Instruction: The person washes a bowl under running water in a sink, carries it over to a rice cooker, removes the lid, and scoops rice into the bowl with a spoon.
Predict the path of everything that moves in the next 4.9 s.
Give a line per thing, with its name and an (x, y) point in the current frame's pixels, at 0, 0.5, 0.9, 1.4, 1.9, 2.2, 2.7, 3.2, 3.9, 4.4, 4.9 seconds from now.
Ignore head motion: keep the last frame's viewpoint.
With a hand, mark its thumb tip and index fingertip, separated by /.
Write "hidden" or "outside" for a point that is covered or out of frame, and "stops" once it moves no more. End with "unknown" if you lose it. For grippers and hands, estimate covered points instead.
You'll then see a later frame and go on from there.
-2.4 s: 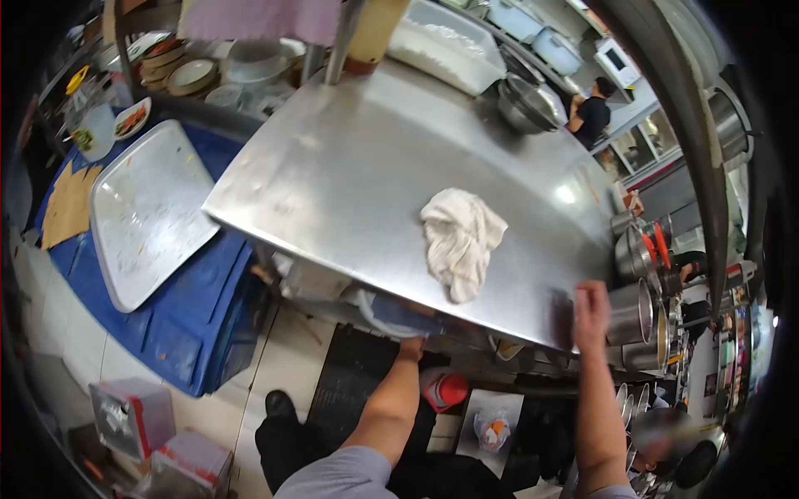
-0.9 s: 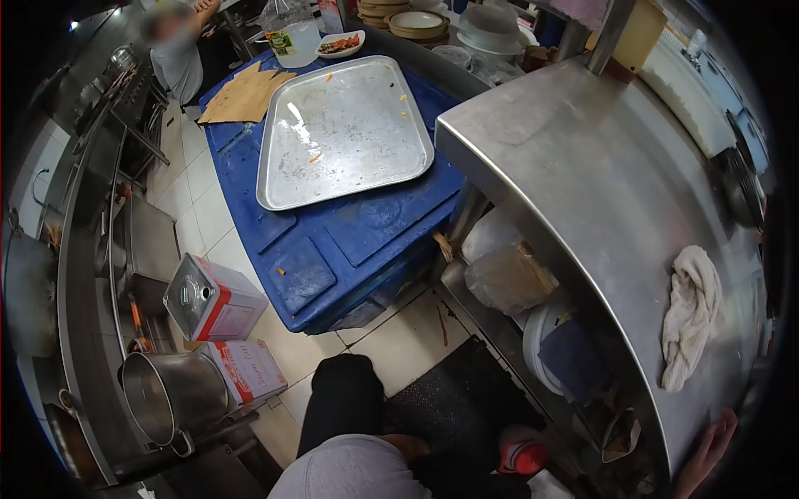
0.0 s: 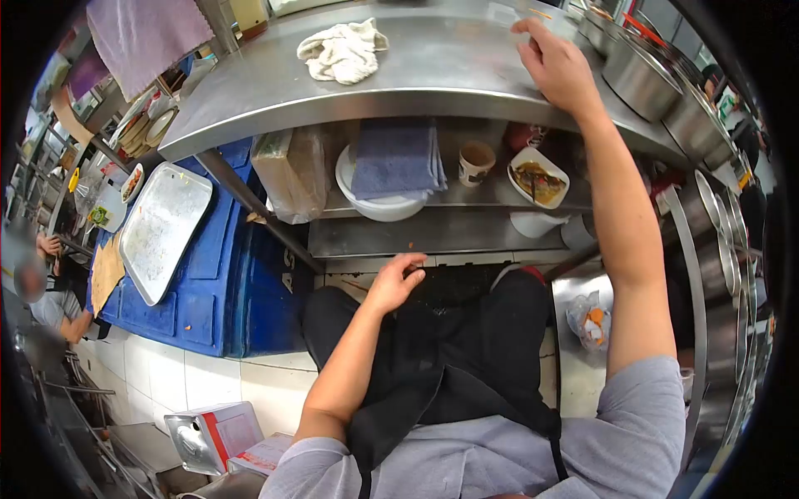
brown paper cup: (476, 163) (487, 169) (460, 157) (457, 142) (458, 125) stops
left hand: (422, 275)/(423, 259) (495, 176)/(509, 140) (471, 150)/(476, 130) (475, 148)/(473, 124) (451, 268)/(468, 248) (451, 322)/(468, 301) (496, 308)/(510, 295) (483, 289)/(494, 277) (314, 287)/(331, 281) (339, 313)/(313, 292) (362, 292)/(350, 279)
right hand: (520, 47)/(517, 30) (575, 331)/(572, 329) (562, 306)/(559, 298) (531, 339)/(529, 332) (500, 346)/(498, 342) (512, 364)/(510, 348) (537, 310)/(556, 298) (555, 302)/(552, 312) (552, 308)/(543, 312) (527, 295)/(523, 301) (521, 293)/(523, 298)

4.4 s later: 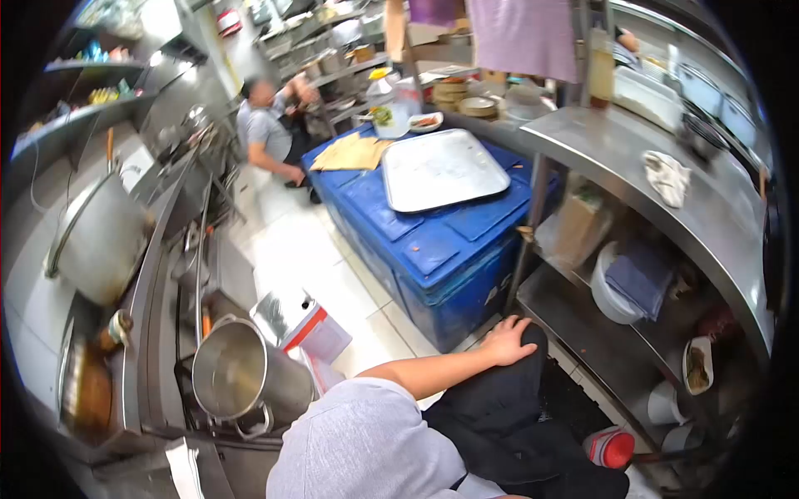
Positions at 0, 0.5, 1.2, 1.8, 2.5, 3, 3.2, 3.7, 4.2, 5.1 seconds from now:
left hand: (531, 344)/(526, 316) (554, 346)/(551, 331) (549, 339)/(544, 327) (548, 338)/(543, 326) unknown

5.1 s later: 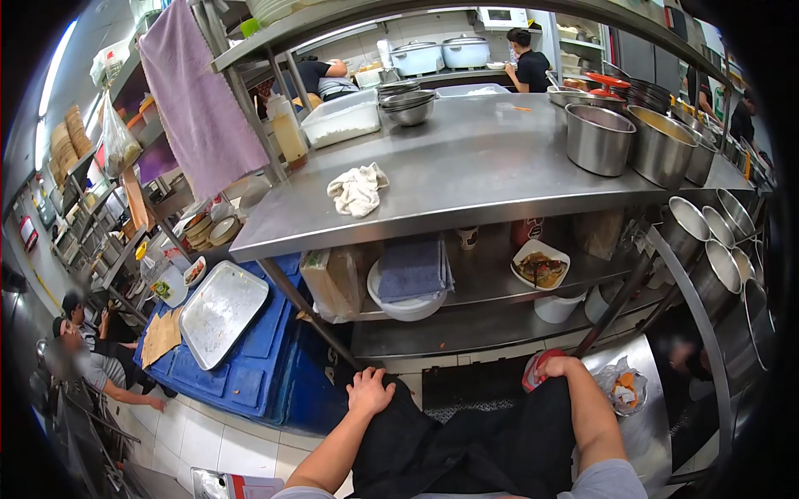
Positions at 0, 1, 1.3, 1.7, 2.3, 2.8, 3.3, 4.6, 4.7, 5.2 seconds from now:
left hand: (393, 385)/(382, 370) (383, 433)/(394, 429) (403, 387)/(403, 387) (356, 436)/(357, 437) outside (352, 78)/(346, 88) (304, 196)/(302, 205) outside outside outside
right hand: (538, 376)/(534, 383) (576, 385)/(566, 387) (591, 234)/(577, 237) outside (624, 140)/(627, 158) (705, 248)/(706, 256) outside outside outside outside

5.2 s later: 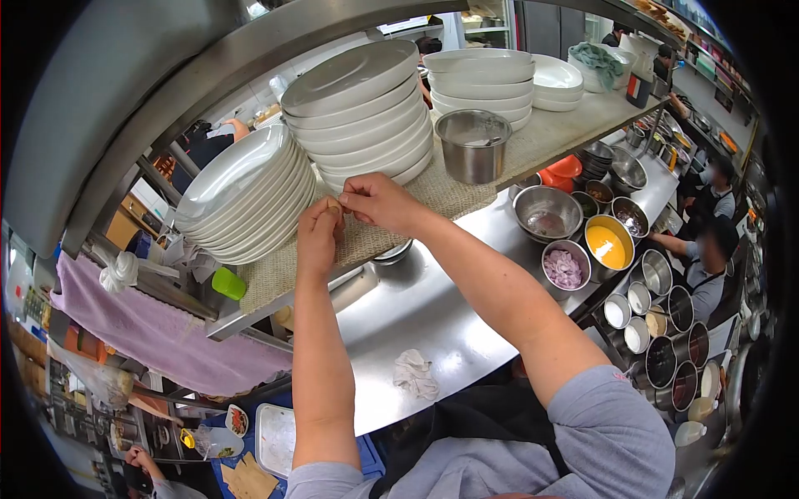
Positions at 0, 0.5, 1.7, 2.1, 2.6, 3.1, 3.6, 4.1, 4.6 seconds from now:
left hand: (334, 210)/(334, 224) (331, 212)/(334, 225) (328, 205)/(331, 221) (322, 197)/(326, 220) (325, 209)/(325, 210) (335, 221)/(327, 214) (330, 219)/(319, 218) (320, 206)/(312, 200) (315, 209)/(310, 202)
right hand: (338, 200)/(352, 211) (343, 194)/(352, 206) (342, 202)/(350, 213) (340, 207)/(346, 211) (353, 213)/(346, 208) (355, 224)/(345, 215) (348, 226)/(347, 216) (536, 79)/(523, 55) (529, 82)/(517, 73)

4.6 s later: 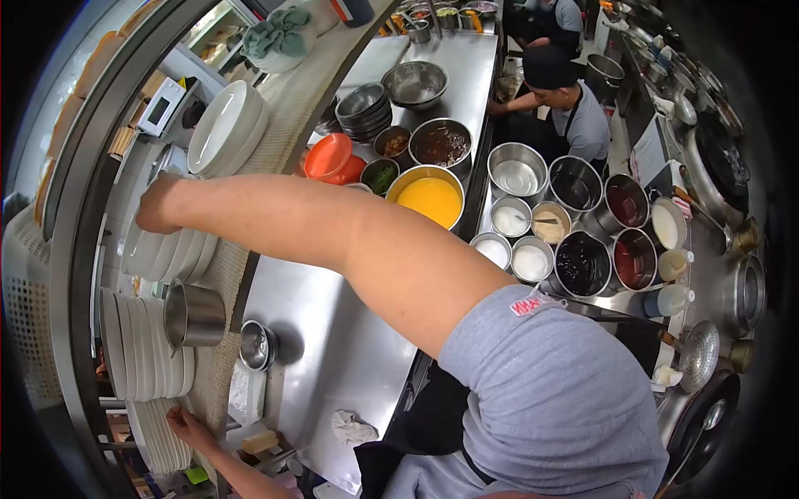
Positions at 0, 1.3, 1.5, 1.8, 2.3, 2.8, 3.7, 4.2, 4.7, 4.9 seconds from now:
white ceramic bowl: (144, 237) (239, 451) (258, 473) outside outside outside outside hidden hidden hidden

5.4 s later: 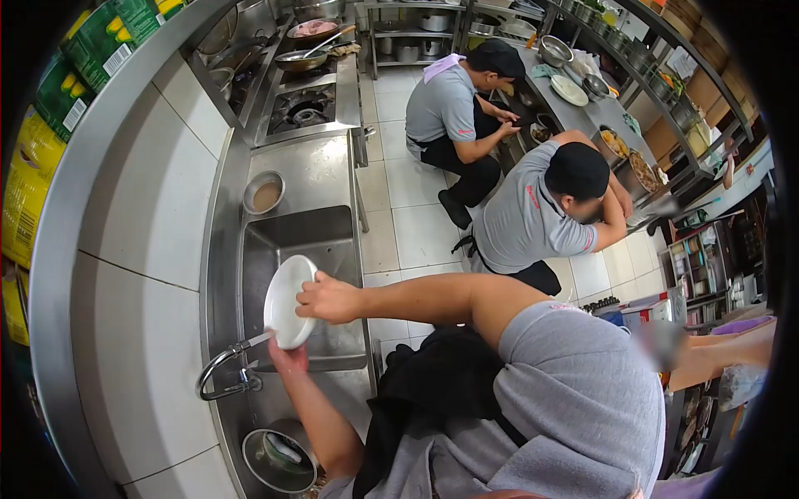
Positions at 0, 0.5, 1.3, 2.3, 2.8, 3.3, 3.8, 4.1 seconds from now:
white ceramic bowl: (290, 301) (276, 327) (280, 325) (281, 343) (270, 347) (279, 342) (273, 305) (239, 278)
left hand: (269, 332)/(277, 319) (253, 365)/(249, 360) (257, 368)/(255, 360) (256, 383)/(254, 376) (249, 382)/(247, 376) (255, 381)/(255, 372) (269, 338)/(273, 326) (254, 357)/(261, 351)
right hand: (320, 311)/(308, 308) (274, 369)/(266, 363) (276, 367)/(276, 361) (282, 375)/(271, 369) (287, 380)/(289, 380) (285, 377)/(285, 371) (282, 279)/(273, 262) (264, 257)/(243, 250)

